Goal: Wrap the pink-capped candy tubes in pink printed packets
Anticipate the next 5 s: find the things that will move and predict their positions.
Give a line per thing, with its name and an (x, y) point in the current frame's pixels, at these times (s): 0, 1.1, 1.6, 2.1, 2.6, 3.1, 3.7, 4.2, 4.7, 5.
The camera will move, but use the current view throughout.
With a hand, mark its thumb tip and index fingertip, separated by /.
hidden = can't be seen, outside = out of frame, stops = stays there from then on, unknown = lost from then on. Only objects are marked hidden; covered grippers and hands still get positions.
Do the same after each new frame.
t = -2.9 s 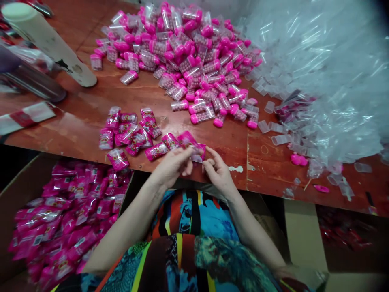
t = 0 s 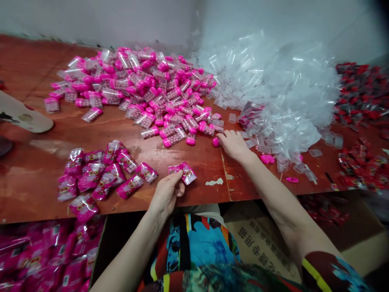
pink printed packet: (183, 172) (181, 167) (178, 170) (180, 169) (179, 169) (178, 171) (172, 171) (171, 171) (177, 176) (175, 178)
pink-capped candy tube: (219, 140) (196, 176) (193, 180) (193, 177) (193, 179) (191, 182) (184, 181) (180, 182) (179, 184) (177, 187)
left hand: (187, 168)/(182, 183) (180, 161)/(180, 176) (188, 164)/(187, 184) (194, 173)/(193, 187) (192, 173)/(187, 187) (191, 175)/(187, 194) (182, 167)/(179, 190) (182, 171)/(177, 189) (182, 181)/(185, 201) (181, 185)/(185, 208)
right hand: (221, 140)/(217, 137) (191, 181)/(196, 180) (190, 182)/(193, 181) (189, 182)/(190, 167) (184, 186)/(188, 168) (190, 184)/(191, 167) (181, 191)/(186, 171) (177, 191)/(181, 172) (180, 186)/(183, 168) (176, 192)/(173, 177)

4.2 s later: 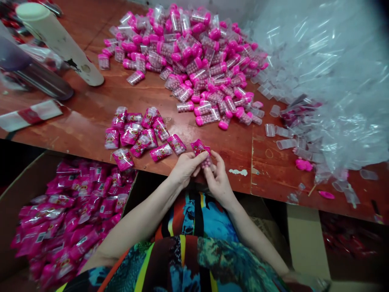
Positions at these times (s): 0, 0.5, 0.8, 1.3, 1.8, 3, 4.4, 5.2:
pink printed packet: (199, 148) (204, 153) (202, 154) (202, 153) (205, 159) stops
pink-capped candy tube: (205, 159) (206, 161) (204, 163) (186, 159) hidden hidden hidden hidden
left hand: (213, 149)/(203, 165) (213, 158)/(209, 177) (211, 161)/(207, 183) (195, 151)/(190, 152) unknown
right hand: (203, 166)/(208, 151) (208, 162)/(209, 148) (204, 166)/(199, 153) (192, 170)/(191, 160) (212, 161)/(207, 159) (110, 228)/(95, 216) (171, 204)/(170, 195) (184, 204)/(183, 193)

